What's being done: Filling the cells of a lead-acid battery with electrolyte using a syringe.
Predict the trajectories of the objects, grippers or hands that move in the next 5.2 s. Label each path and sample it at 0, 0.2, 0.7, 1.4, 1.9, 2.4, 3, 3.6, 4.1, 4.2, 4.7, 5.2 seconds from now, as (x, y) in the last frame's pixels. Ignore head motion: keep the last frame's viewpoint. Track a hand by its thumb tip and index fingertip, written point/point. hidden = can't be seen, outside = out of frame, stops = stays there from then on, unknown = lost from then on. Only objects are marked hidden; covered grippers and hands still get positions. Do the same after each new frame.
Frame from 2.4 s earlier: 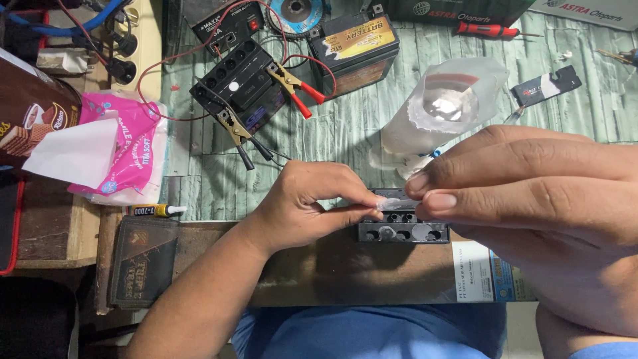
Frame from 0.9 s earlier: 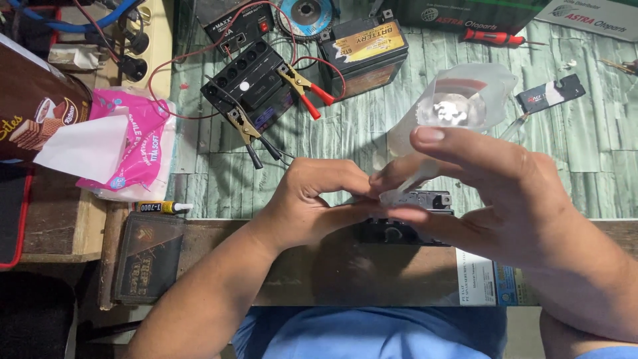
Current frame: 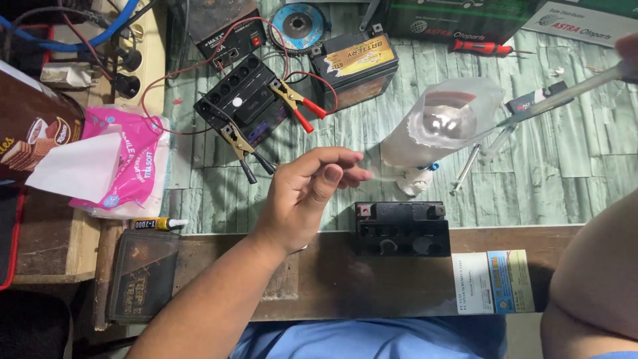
slim clear syringe with white plunger: (563, 97) (575, 68) (569, 57) (560, 60) (559, 59) (558, 60) (487, 123) (378, 220) stops
left hand: (335, 172)/(358, 160) (339, 168)/(362, 162) (339, 171)/(365, 171) (342, 173)/(366, 173) (342, 172)/(366, 173) (337, 174)/(367, 175) (353, 177)/(368, 179) (355, 207)/(375, 199) (374, 228)/(373, 217) (374, 229)/(374, 217) (374, 229)/(366, 222) (374, 232)/(369, 223)
right hand: (626, 54)/(609, 31) (620, 46)/(607, 27) (601, 39)/(588, 31) (587, 42)/(588, 31) (597, 38)/(595, 43) (591, 43)/(627, 4) unknown

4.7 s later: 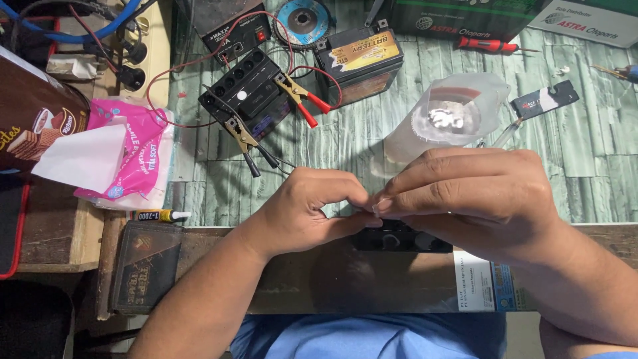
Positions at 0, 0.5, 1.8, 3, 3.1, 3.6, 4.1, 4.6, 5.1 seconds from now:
slim clear syringe with white plunger: (376, 211) (381, 211) (399, 210) (409, 218) (409, 217) (414, 214) (404, 178) (427, 168) (480, 127)
left hand: (378, 223)/(370, 216) (378, 225)/(374, 217) (378, 226)/(384, 211) (380, 230)/(389, 213) (380, 229)/(388, 213) (380, 230)/(390, 211) (377, 215)/(378, 200) (367, 206)/(370, 183) (316, 172)/(358, 162)
right hand: (396, 215)/(385, 209) (400, 214)/(392, 210) (426, 228)/(431, 210) (446, 238)/(450, 229) (446, 236)/(455, 231) (449, 222)/(479, 225) (411, 199)/(374, 172) (425, 178)/(398, 179) outside

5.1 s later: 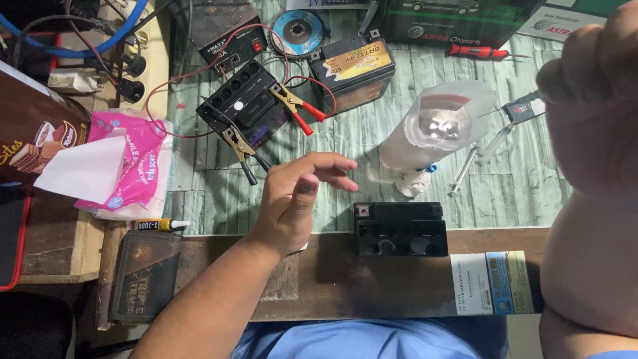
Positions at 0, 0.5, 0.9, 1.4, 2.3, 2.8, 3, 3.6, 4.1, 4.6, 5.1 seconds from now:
slim clear syringe with white plunger: (466, 133) (510, 98) (502, 103) (502, 102) (512, 107) (406, 190) (386, 203) (381, 217) (374, 221) (373, 227) (373, 222)
left hand: (307, 180)/(351, 169) (308, 178)/(354, 173) (308, 179)/(355, 177) (311, 184)/(357, 177) (312, 184)/(358, 177) (313, 178)/(357, 177) (317, 179)/(357, 178) (372, 233)/(366, 222) (372, 233)/(374, 216) (374, 237)/(370, 224) (373, 233)/(369, 222)
right hand: outside outside/(636, 92) (630, 81)/(630, 94) outside/(616, 48) (624, 98)/(616, 104) (410, 202)/(387, 203) (394, 210)/(368, 211) (381, 228)/(357, 215) (388, 232)/(381, 216) (387, 240)/(384, 224) (381, 238)/(381, 222)

